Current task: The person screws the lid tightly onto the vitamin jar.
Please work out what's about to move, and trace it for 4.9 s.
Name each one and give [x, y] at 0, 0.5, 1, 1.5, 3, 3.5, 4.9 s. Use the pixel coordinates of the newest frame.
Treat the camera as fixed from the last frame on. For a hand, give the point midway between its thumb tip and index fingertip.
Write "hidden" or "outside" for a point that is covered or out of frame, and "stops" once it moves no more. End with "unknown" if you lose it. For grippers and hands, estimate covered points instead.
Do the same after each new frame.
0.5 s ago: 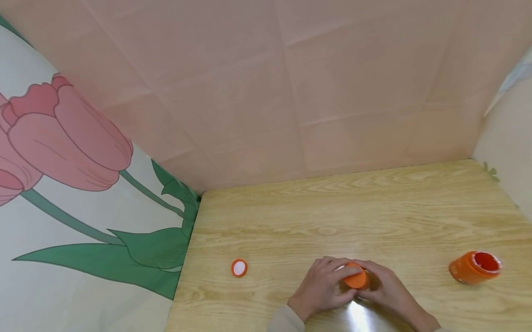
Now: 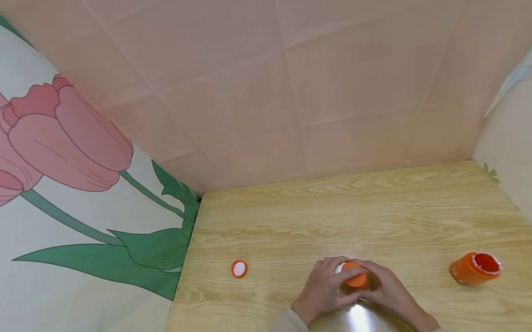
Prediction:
small capped orange vitamin bottle: [356, 277] [355, 276] [344, 267] [332, 255] [289, 209] [284, 204] [284, 205]
left hand: [373, 283] [369, 273] [359, 267] [345, 257] [299, 209] [294, 202] [293, 228]
right hand: [361, 279] [362, 278] [362, 273] [370, 273] [379, 271] [381, 270] [393, 264]

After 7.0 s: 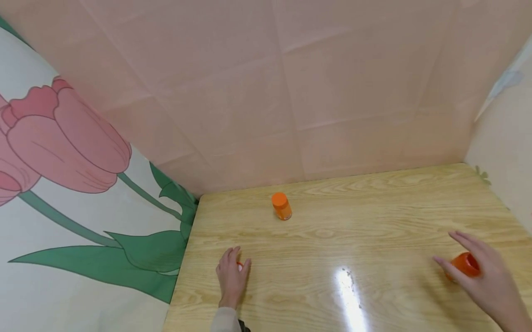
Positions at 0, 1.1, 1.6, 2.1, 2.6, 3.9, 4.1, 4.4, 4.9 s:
large orange vitamin jar: [464, 267] [464, 267] [468, 268] [468, 267] [468, 267] [450, 270] [443, 270] [432, 270] [419, 271]
orange jar lid with white liner: [239, 267] [239, 267] [238, 271] [238, 271] [239, 270] [251, 270] [255, 269] [260, 269] [268, 269]
left hand: [254, 254] [251, 263] [251, 268] [250, 268] [251, 267] [263, 267] [266, 267] [271, 268] [281, 267]
right hand: [454, 245] [478, 253] [478, 255] [480, 257] [478, 259] [457, 263] [451, 264] [439, 266] [426, 267]

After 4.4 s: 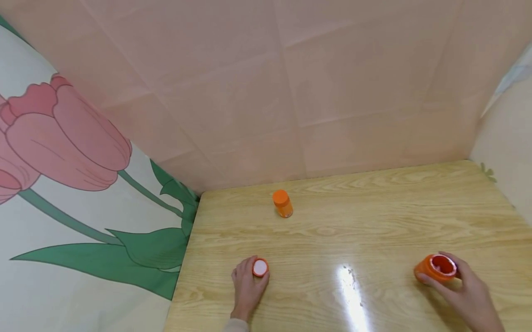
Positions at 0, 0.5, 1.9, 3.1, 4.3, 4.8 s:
large orange vitamin jar: [435, 269] [421, 270] [386, 270] [373, 275] [365, 277] [360, 277]
orange jar lid with white liner: [260, 267] [268, 268] [289, 266] [307, 274] [315, 273] [317, 274]
left hand: [272, 266] [282, 265] [303, 264] [321, 273] [329, 273] [331, 274]
right hand: [442, 265] [428, 266] [391, 268] [376, 273] [370, 278] [366, 280]

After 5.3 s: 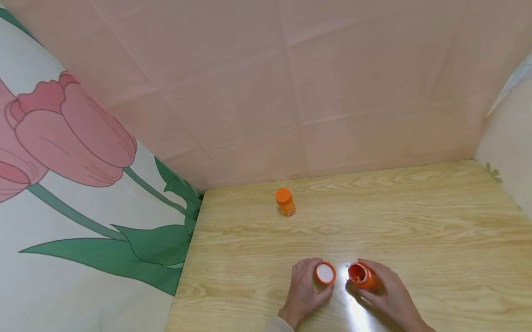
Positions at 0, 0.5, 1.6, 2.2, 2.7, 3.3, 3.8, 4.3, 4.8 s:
orange jar lid with white liner: [325, 274] [329, 273] [335, 271] [345, 274] [349, 275] [350, 274] stops
left hand: [338, 274] [343, 273] [349, 272] [359, 276] [364, 276] stops

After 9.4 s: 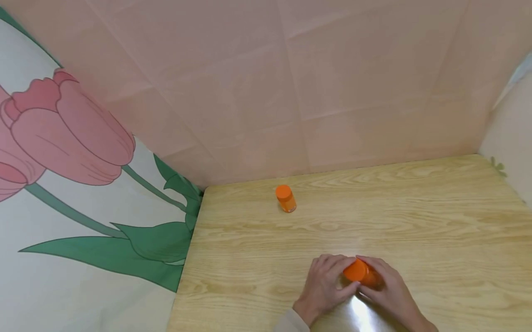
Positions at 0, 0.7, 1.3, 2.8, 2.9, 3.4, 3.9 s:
large orange vitamin jar: [368, 277] [367, 276] [367, 278] [362, 263] [362, 260] [362, 238] [359, 219]
orange jar lid with white liner: [356, 270] [354, 270] [353, 273] [362, 257] [364, 253] [363, 231] [362, 211]
left hand: [367, 271] [367, 272] [368, 274] [363, 265] [360, 264] [345, 252] [338, 245]
right hand: [367, 273] [367, 274] [365, 276] [368, 261] [369, 257] [369, 236] [367, 217]

